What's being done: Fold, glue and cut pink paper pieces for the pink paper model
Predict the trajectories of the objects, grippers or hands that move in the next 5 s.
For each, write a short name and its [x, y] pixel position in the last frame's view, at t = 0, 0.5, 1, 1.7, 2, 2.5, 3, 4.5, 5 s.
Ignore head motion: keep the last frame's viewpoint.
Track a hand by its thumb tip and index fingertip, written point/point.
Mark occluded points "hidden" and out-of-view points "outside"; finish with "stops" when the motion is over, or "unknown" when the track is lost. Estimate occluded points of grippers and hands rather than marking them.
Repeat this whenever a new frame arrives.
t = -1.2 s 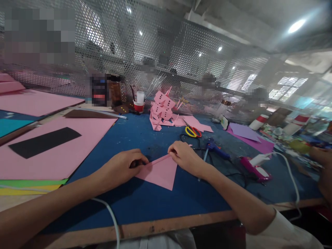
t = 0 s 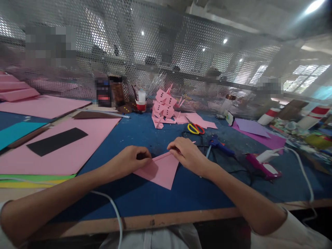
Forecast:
pink folded paper triangle: [161, 170] [163, 165] [162, 165] [162, 163] [162, 164] [158, 168] [156, 169] [160, 167] [160, 167]
red and yellow scissors: [195, 128] [195, 128] [190, 124] [200, 125] [210, 121] [164, 140] [164, 141] [173, 139] [175, 138]
left hand: [150, 160]/[150, 164] [143, 158]/[144, 159] unknown
right hand: [172, 150]/[169, 151] [172, 149]/[171, 151] [189, 130]/[188, 130] [197, 125]/[203, 122] [197, 122]/[200, 127] [155, 144]/[158, 145] [152, 148]/[155, 150] [163, 141]/[167, 147] [165, 142]/[169, 147]

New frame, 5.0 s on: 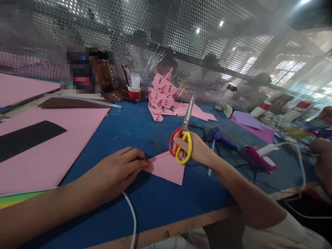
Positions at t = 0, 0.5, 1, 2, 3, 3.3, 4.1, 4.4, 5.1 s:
red and yellow scissors: [183, 134] [185, 133] [188, 132] [188, 130] [190, 130] [189, 129] [182, 134] [166, 140] [171, 138]
left hand: [140, 167]/[151, 167] [141, 167]/[152, 167] [140, 166]/[153, 166] [139, 167]/[151, 167] [139, 168]/[153, 165] [139, 167]/[154, 164] [138, 167]/[149, 168] [138, 168]/[147, 170] [139, 168]/[145, 171]
right hand: [172, 139]/[177, 145] [174, 138]/[178, 149] [178, 137]/[181, 148] [178, 136]/[181, 144] [181, 134]/[183, 139] [181, 136]/[184, 139] [171, 138]/[173, 145] [151, 147]/[157, 151] [159, 144]/[163, 149]

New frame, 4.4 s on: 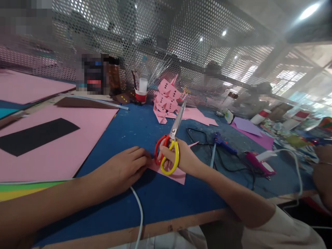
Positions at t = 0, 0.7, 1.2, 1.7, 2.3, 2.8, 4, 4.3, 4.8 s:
pink folded paper triangle: [169, 172] [167, 171] [171, 167] [174, 165] [176, 164] [177, 164] [172, 168] [169, 175] [168, 176]
red and yellow scissors: [172, 141] [176, 139] [184, 137] [193, 133] [201, 130] [204, 129] [199, 129] [167, 140] [162, 141]
left hand: [144, 166]/[152, 168] [145, 166]/[150, 170] [146, 166]/[151, 169] [146, 166]/[152, 168] [145, 167]/[151, 168] [144, 166]/[151, 167] [145, 165]/[149, 169] [142, 164]/[146, 167] [137, 167]/[144, 170]
right hand: [158, 147]/[162, 151] [164, 144]/[168, 150] [174, 143]/[177, 146] [182, 139]/[184, 147] [192, 137]/[193, 145] [195, 136]/[196, 144] [186, 131]/[187, 140] [156, 146]/[160, 150] [151, 147]/[155, 151]

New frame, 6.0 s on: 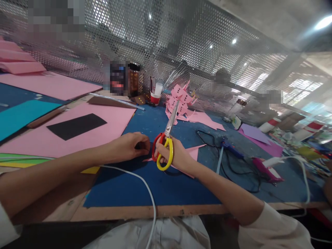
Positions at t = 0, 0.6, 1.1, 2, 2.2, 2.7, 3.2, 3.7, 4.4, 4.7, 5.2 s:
pink folded paper triangle: [189, 154] [189, 154] [189, 154] [194, 159] [194, 155] [195, 136] [196, 142] [200, 143] [202, 144] [203, 144] [200, 141]
red and yellow scissors: [167, 139] [205, 127] [209, 124] [207, 127] stops
left hand: [148, 152]/[147, 153] [151, 150]/[150, 151] [164, 153]/[165, 149] [166, 154]/[167, 153] [168, 150]/[166, 151] [166, 140]/[162, 143] [167, 142]/[161, 148] [167, 141]/[161, 147] [167, 144]/[161, 150] stops
right hand: [155, 145]/[159, 147] [197, 127]/[196, 134] [210, 125]/[214, 125] [195, 147]/[193, 147] [195, 142]/[193, 144] [194, 135]/[194, 136] [190, 140]/[190, 143] [192, 139]/[190, 142] [194, 137]/[195, 144] [196, 136]/[197, 145] [194, 139]/[195, 144]

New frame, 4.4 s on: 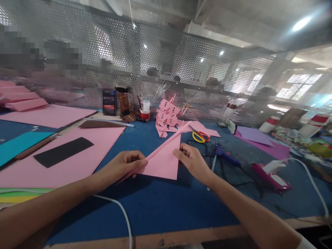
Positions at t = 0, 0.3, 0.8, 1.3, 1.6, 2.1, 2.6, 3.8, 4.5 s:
pink folded paper triangle: [164, 159] [164, 159] [163, 156] [162, 155] [160, 153] [157, 159] [153, 167] stops
left hand: [148, 160]/[143, 168] [147, 162]/[142, 170] [147, 159]/[142, 168] [147, 157]/[142, 165] [146, 155]/[141, 162] [143, 157]/[143, 160] [142, 161]/[144, 161] [148, 186]/[156, 180] [149, 190]/[156, 180]
right hand: [174, 150]/[177, 157] [175, 149]/[179, 157] [173, 152]/[176, 157] [173, 151]/[176, 158] [177, 149]/[176, 147] [170, 165]/[166, 163] [161, 178]/[161, 177] [161, 172]/[162, 168] [163, 174]/[160, 172]

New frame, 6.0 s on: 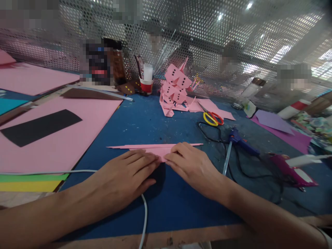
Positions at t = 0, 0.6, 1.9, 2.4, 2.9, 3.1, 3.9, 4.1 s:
left hand: [155, 179]/[162, 162] [154, 178]/[160, 164] [153, 175]/[162, 166] [154, 170]/[160, 167] [149, 172]/[158, 166] [147, 170]/[159, 164] [144, 172]/[156, 164] [143, 172]/[155, 164]
right hand: [170, 163]/[167, 160] [170, 163]/[166, 160] [175, 170]/[173, 169] [176, 170]/[174, 170] [175, 170]/[174, 168] [175, 170]/[175, 169] [179, 169]/[177, 168] [180, 167]/[178, 169]

